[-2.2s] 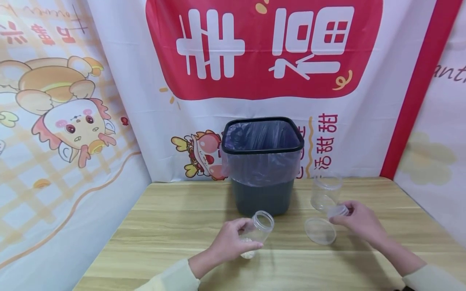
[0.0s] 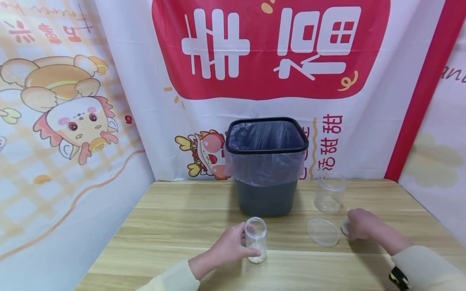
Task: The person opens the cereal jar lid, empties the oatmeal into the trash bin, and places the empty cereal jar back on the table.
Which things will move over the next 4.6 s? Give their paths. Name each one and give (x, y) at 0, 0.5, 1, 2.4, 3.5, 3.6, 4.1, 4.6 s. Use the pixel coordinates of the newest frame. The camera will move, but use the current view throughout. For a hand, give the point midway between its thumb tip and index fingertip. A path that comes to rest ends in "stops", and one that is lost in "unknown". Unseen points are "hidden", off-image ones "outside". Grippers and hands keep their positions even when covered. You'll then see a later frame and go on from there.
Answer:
clear plastic cereal jar: (256, 239) (255, 240) (256, 240) (258, 237) (267, 234) (267, 234) (269, 233) (279, 230)
left hand: (255, 243) (255, 241) (256, 234) (255, 229) (258, 227) (258, 227) (258, 225) (252, 205)

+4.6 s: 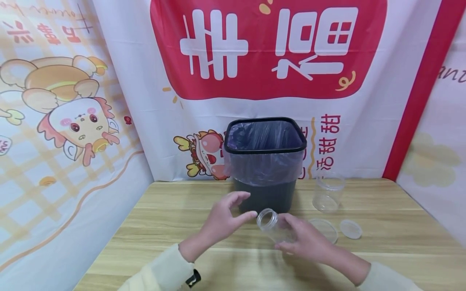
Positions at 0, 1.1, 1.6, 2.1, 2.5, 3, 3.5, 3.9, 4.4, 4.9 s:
clear plastic cereal jar: (277, 229) (289, 227) (292, 226) (298, 217) (311, 195) (318, 159) (311, 129) (299, 112) (289, 115) (282, 122)
left hand: (250, 204) (239, 148) stops
right hand: (271, 233) (281, 232) (283, 230) (290, 222) (302, 202) (309, 167) (306, 134) (296, 117) (286, 116) (279, 120)

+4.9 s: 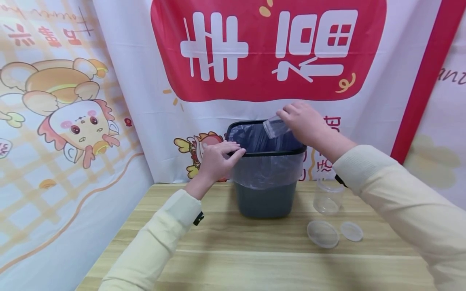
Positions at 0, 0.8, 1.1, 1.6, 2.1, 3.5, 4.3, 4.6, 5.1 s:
clear plastic cereal jar: (282, 124) (284, 126) (285, 127) (284, 127) (278, 125) (277, 125) (272, 108) stops
right hand: (279, 122) (282, 125) (283, 126) (280, 127) (275, 125) (275, 122) (270, 112) (267, 114) (265, 115)

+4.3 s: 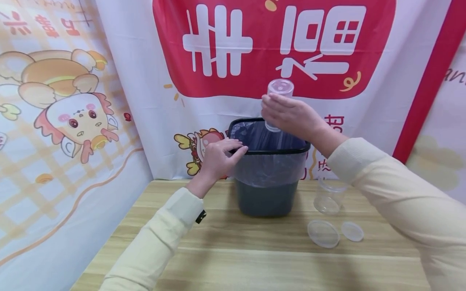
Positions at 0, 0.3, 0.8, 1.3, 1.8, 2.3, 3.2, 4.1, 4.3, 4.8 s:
clear plastic cereal jar: (277, 106) (275, 106) (274, 108) (272, 117) (274, 113) (276, 109) (281, 118) (299, 109) (305, 111) (319, 121)

